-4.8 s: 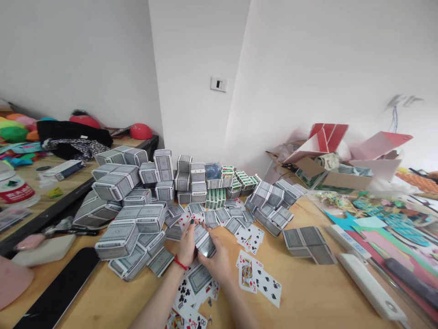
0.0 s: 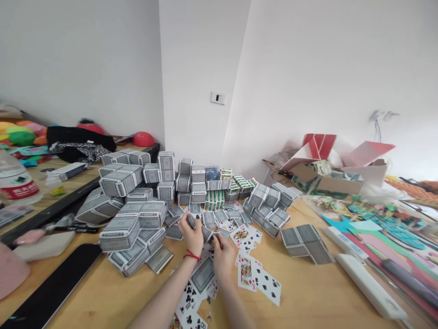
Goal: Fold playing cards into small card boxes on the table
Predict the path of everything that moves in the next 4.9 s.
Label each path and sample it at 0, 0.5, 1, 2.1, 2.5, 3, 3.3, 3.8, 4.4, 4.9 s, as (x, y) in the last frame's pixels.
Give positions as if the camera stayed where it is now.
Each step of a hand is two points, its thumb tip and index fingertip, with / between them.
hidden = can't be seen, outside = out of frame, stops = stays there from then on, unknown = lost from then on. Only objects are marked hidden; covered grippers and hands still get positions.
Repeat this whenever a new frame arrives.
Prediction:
partly built box of folded grey playing cards: (194, 222) (203, 227) (205, 227) (205, 219) (203, 221) (197, 221) (202, 223) (199, 223) (206, 224) (212, 226)
left hand: (196, 220)/(189, 212) (204, 222)/(199, 215) (198, 216)/(199, 210) (211, 222)/(211, 216) (206, 219)/(208, 213) (199, 213)/(205, 211) (204, 216)/(209, 215) (200, 215)/(205, 212) (206, 220)/(214, 222) (212, 223)/(223, 231)
right hand: (215, 239)/(212, 234) (214, 240)/(218, 226) (214, 238)/(213, 229) (212, 246)/(206, 226) (211, 235)/(209, 234) (205, 240)/(205, 247) (205, 238)/(206, 246) (205, 243)/(204, 247) (209, 236)/(208, 246) (206, 244)/(211, 239)

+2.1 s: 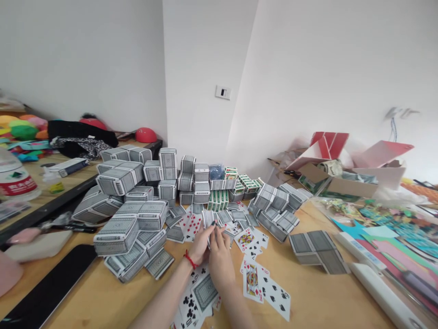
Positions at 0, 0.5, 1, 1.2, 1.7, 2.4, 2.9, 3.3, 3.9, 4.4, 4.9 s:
partly built box of folded grey playing cards: (209, 221) (206, 223) (200, 223) (205, 225) (203, 225) (209, 226) (216, 228) (214, 227) (210, 227) (205, 223) (204, 226)
folded grey-backed playing card: (229, 237) (229, 237) (229, 237) (229, 237) (229, 237) (229, 237) (229, 237) (228, 237) (227, 237) (226, 237) (219, 228)
left hand: (215, 225)/(215, 217) (210, 221)/(212, 214) (203, 214)/(209, 212) (208, 218)/(213, 217) (204, 216)/(208, 213) (210, 222)/(219, 224) (216, 225)/(228, 235) unknown
right hand: (216, 249)/(210, 229) (215, 238)/(213, 237) (208, 244)/(209, 251) (209, 242)/(210, 250) (208, 248)/(208, 251) (213, 240)/(212, 250) (210, 248)/(215, 242) (214, 242)/(212, 254) (221, 235)/(218, 246) (223, 242)/(228, 227) (224, 233)/(224, 232)

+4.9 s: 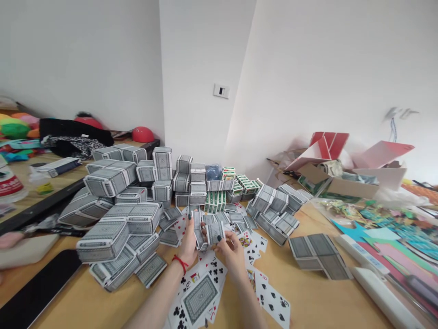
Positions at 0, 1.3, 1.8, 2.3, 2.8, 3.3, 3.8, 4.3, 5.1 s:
partly built box of folded grey playing cards: (199, 229) (200, 240) (205, 235) (209, 231) (214, 228) stops
folded grey-backed playing card: (215, 232) (211, 241) (220, 238) (229, 233) (230, 235) (231, 236) (229, 237) (227, 236) (224, 234)
right hand: (219, 238)/(221, 235) (217, 240)/(217, 241) (223, 240)/(218, 237) (233, 235)/(230, 233) (234, 235)/(233, 235) (237, 237)/(239, 229) (235, 237)/(237, 226) (235, 237)/(238, 223) (232, 232)/(234, 221)

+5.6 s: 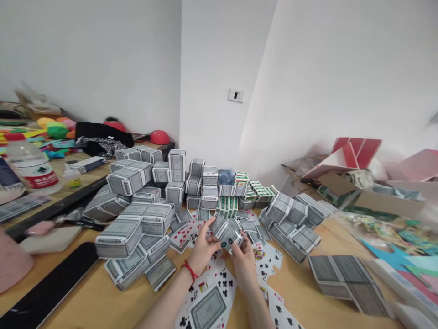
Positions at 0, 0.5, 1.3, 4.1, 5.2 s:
partly built box of folded grey playing cards: (224, 230) (216, 237) (209, 238) (218, 243) (211, 227)
folded grey-backed playing card: (235, 241) (232, 245) (226, 250) (221, 267) (237, 237)
left hand: (226, 244)/(215, 219) (215, 230)/(205, 221) (217, 237)/(201, 221) unknown
right hand: (234, 241)/(240, 230) (221, 252)/(231, 239) (215, 257)/(224, 248) (228, 246)/(225, 247) (245, 241)/(245, 243)

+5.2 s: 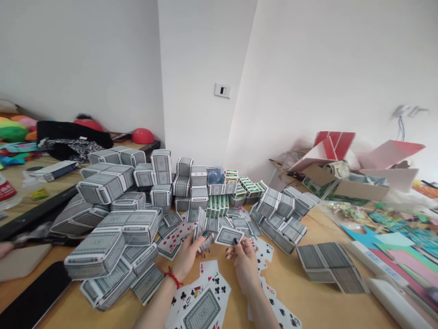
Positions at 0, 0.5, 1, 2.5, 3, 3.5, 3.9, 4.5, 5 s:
partly built box of folded grey playing cards: (202, 229) (203, 229) (203, 229) (212, 234) (217, 236) (218, 242) (218, 239) (223, 238) (225, 236)
right hand: (238, 240)/(238, 242) (235, 241)/(233, 241) (233, 242)/(230, 244) (228, 243)/(227, 240) (231, 243)/(236, 228) (229, 242)/(230, 231) (224, 246)/(228, 230) (227, 243)/(232, 233) (224, 245)/(234, 233)

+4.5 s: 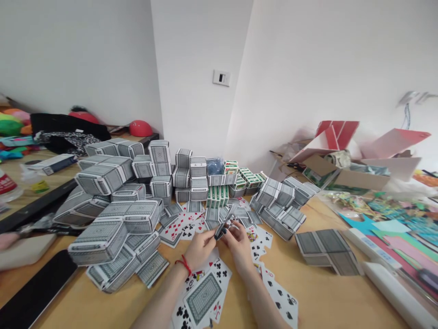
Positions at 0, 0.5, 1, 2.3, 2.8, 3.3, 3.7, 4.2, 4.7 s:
partly built box of folded grey playing cards: (223, 227) (225, 225) (226, 229) (220, 238) (217, 239) (219, 242) (217, 238) (223, 233) (223, 232)
left hand: (218, 238)/(227, 232) (218, 237)/(223, 234) (223, 239)/(222, 233) (226, 263)/(218, 237) (228, 260)/(214, 218) (226, 256)/(218, 217) (223, 253)/(218, 217) (225, 249)/(224, 226) (225, 247)/(225, 228)
right hand: (227, 231)/(232, 222) (224, 233)/(234, 222) (229, 231)/(230, 221) (224, 244)/(219, 236) (223, 242)/(217, 238) (222, 240)/(217, 236) (219, 242)/(213, 238) (223, 236)/(219, 230) (223, 235)/(220, 229)

